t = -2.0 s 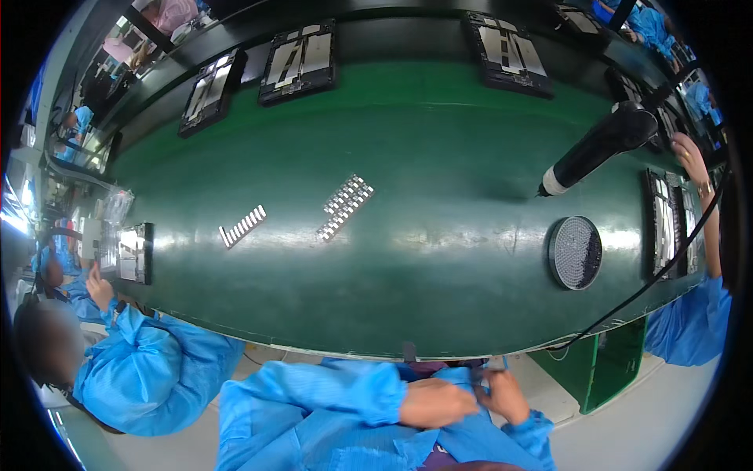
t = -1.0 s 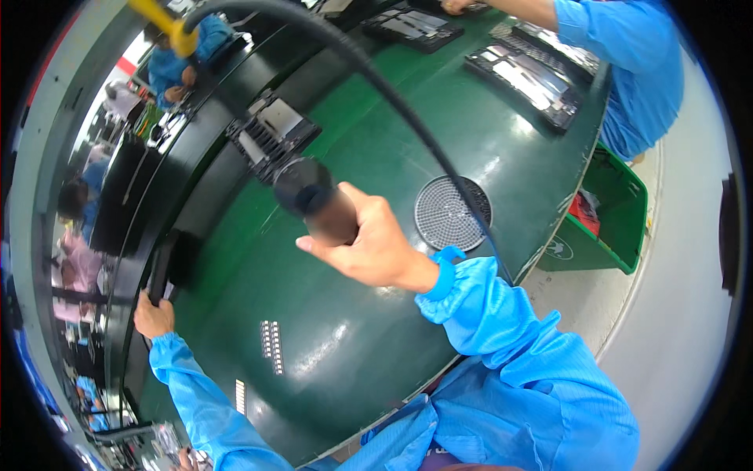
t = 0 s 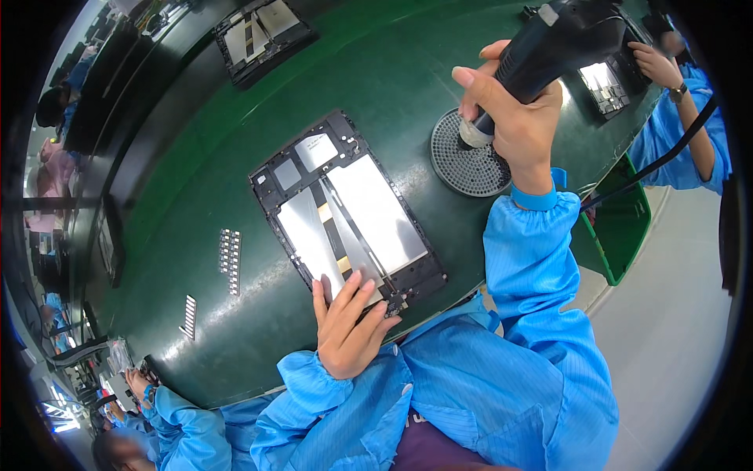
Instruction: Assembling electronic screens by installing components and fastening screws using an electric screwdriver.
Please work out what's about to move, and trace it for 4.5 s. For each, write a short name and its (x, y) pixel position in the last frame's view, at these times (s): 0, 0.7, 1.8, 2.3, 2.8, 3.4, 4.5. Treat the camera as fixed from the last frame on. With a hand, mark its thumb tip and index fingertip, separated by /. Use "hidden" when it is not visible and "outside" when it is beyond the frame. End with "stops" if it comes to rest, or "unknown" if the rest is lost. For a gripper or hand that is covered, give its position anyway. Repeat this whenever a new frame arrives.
black electric screwdriver: (535, 61) (525, 61) (526, 74) (424, 86) (299, 98) (281, 109) (527, 45)
black-framed screen assembly: (347, 218) (352, 220) (352, 220) (352, 220) (352, 220) (350, 230) (372, 223)
double-row strip of small metal components: (231, 259) (231, 259) (257, 251) (238, 255) stops
left hand: (393, 322)/(378, 307) (268, 274)/(237, 254) (248, 255)/(239, 253) (275, 239)/(274, 237) (295, 216)/(293, 214) (297, 219)/(286, 214) (309, 240)/(266, 192)
right hand: (462, 72)/(480, 56) (453, 75)/(474, 60) (402, 106)/(425, 50) (272, 187)/(273, 119) (208, 218)/(203, 178) (208, 215)/(210, 192) (449, 60)/(465, 36)

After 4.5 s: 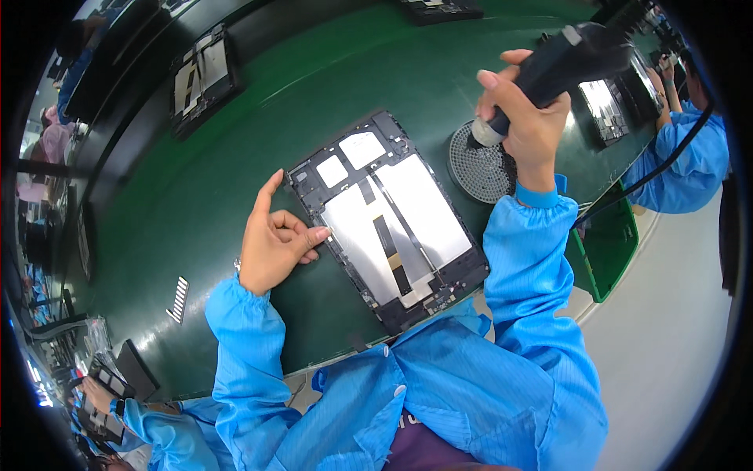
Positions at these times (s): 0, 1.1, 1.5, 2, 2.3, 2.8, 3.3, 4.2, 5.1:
black electric screwdriver: (547, 73) (372, 122) (305, 143) (313, 163) (385, 128) (492, 92) (517, 81) (411, 107) (504, 77)
black-framed screen assembly: (386, 219) (381, 230) (388, 230) (389, 229) (394, 219) (380, 226) (302, 136) (212, 79) (212, 79)
black-framed screen assembly: (202, 77) (202, 77) (202, 77) (202, 77) (202, 77) (202, 77) (202, 77) (146, 132) (342, 210)
left hand: (322, 229)/(280, 177) (320, 216)/(294, 162) (325, 214)/(301, 159) (326, 212)/(303, 155) (325, 213)/(300, 157) (409, 320)/(412, 309) (339, 205)/(340, 180) (140, 192)/(135, 165) (338, 303)/(339, 268)
right hand: (485, 77)/(501, 58) (315, 165)/(309, 102) (260, 198)/(259, 160) (267, 218)/(254, 185) (324, 121)/(328, 56) (456, 58)/(467, 26) (437, 83)/(455, 58) (368, 144)/(382, 109) (427, 104)/(446, 66)

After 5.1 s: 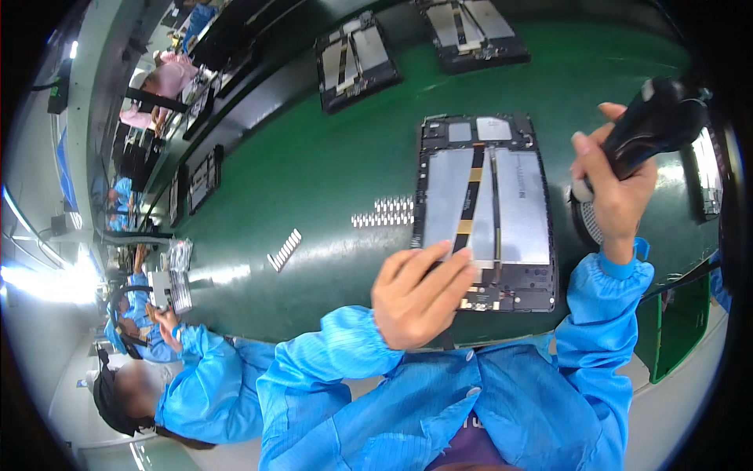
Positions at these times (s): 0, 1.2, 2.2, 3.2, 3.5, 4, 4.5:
black electric screwdriver: (641, 130) (659, 154) (650, 131) (652, 146) (647, 143) (614, 156) (450, 108)
black-framed screen assembly: (485, 212) (497, 219) (497, 219) (497, 219) (497, 219) (496, 216) (495, 224)
double-row strip of small metal components: (384, 213) (408, 220) (400, 208) stops
left hand: (449, 298)/(464, 264) (390, 216)/(385, 204) (470, 255)/(477, 246) (423, 215)/(422, 208) (442, 199)/(438, 197) (447, 188)/(420, 142) (453, 196)/(438, 133)
right hand: (577, 137)/(596, 105) (584, 163)/(611, 119) (590, 130)/(608, 114) (600, 132)/(618, 108) (596, 133)/(614, 106) (539, 149)/(563, 95) (391, 152)/(402, 118)

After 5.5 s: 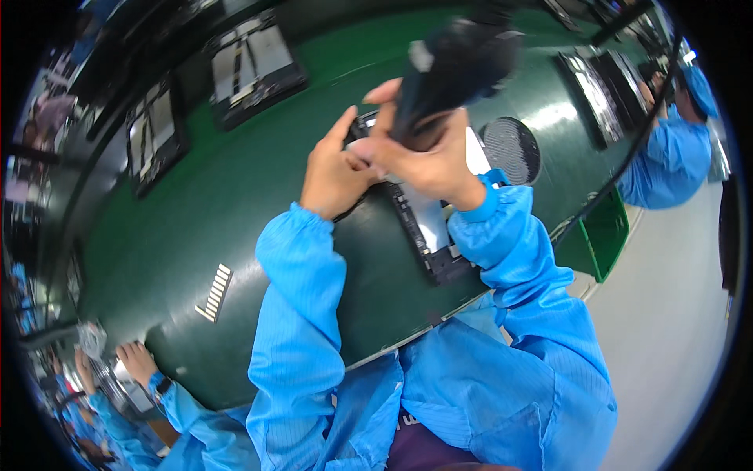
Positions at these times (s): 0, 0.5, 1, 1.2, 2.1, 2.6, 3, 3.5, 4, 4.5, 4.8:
black electric screwdriver: (441, 82) (581, 85) (553, 65) (549, 62) (465, 55) (436, 59) (435, 56) (436, 61) (505, 72) (579, 100) (556, 95)
black-framed screen assembly: (426, 200) (442, 184) (447, 182) (447, 178) (432, 191) (429, 196) (425, 195) (422, 198) (429, 191) (459, 201) (408, 94)
left hand: (379, 165)/(355, 108) (377, 150)/(348, 116) (369, 138)/(346, 121) (369, 136)/(347, 118) (384, 155)/(365, 120) (386, 155)/(365, 120) (384, 154)/(364, 119) (384, 153)/(366, 119) (379, 140)/(358, 118) (477, 267)/(481, 247) (401, 153)/(401, 127)
right hand: (357, 154)/(366, 93) (531, 78)/(544, 68) (505, 64)/(518, 54) (502, 65)/(514, 55) (384, 96)/(395, 61) (364, 107)/(374, 78) (362, 104)/(372, 76) (362, 115)/(372, 81) (433, 71)/(450, 33) (538, 75)/(556, 58) (489, 95)/(508, 72)

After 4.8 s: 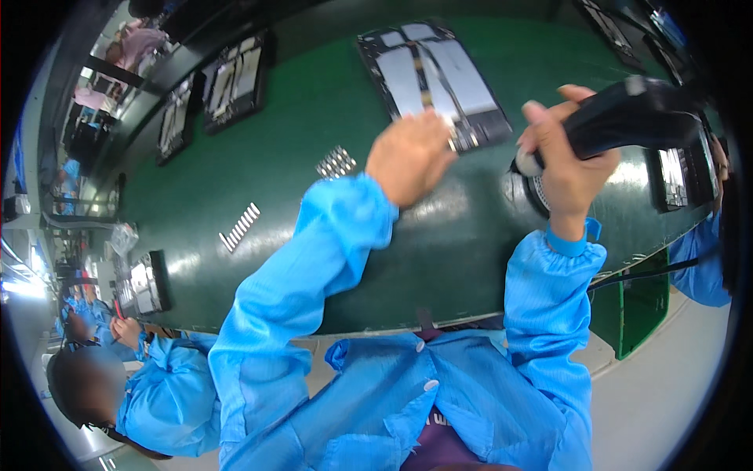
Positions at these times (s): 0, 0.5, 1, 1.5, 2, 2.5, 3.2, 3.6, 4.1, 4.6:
black electric screwdriver: (606, 121) (529, 114) (498, 105) (492, 90) (646, 136) (627, 122) (627, 120) (629, 128) (631, 138) (626, 128)
black-framed screen assembly: (433, 88) (397, 10) stops
black-framed screen assembly: (235, 80) (235, 80) (239, 69) (229, 57) (467, 162) (467, 192) (475, 196) stops
double-row strip of small metal components: (335, 164) (335, 164) (335, 164) (335, 164) (335, 164) (335, 164) (335, 164) (335, 164) (351, 178) (346, 181)
left hand: (447, 156)/(450, 129) (240, 116)/(244, 87) (202, 130)/(211, 94) (184, 76)/(178, 63) (362, 222)/(385, 171) (448, 297)/(461, 276) (445, 287)/(452, 266) (336, 201)/(331, 193) (327, 192)/(318, 180) (341, 193)/(326, 176)
right hand: (531, 107)/(557, 87) (477, 132)/(493, 111) (470, 129)/(491, 109) (471, 123)/(492, 104) (593, 119)/(608, 114) (578, 112)/(594, 103) (580, 113)/(596, 108) unknown

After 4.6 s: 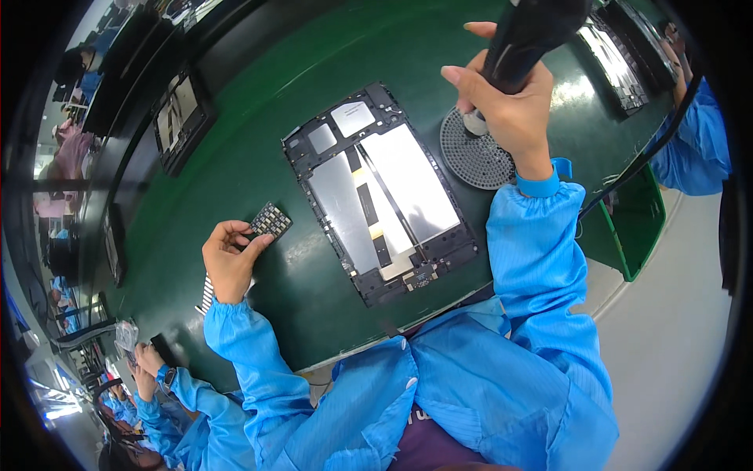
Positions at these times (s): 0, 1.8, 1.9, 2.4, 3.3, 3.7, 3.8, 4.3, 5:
black electric screwdriver: (524, 47) (569, 66) (575, 67) (558, 64) (570, 68) (518, 54) (431, 68) (279, 83) (272, 97)
double-row strip of small metal components: (268, 223) (258, 234) stops
left hand: (267, 237)/(248, 227) (461, 149)/(457, 138) (460, 149)/(455, 138) (462, 151)/(455, 143) (294, 171)/(291, 165) (318, 191)/(318, 189) (322, 187)/(322, 186) (326, 181)/(325, 183) (324, 186)/(321, 187)
right hand: (452, 71)/(468, 32) (489, 59)/(520, 8) (496, 67)/(529, 14) (478, 68)/(496, 29) (481, 76)/(500, 35) (400, 91)/(417, 14) (334, 122)/(344, 34) (243, 163)/(233, 101) unknown

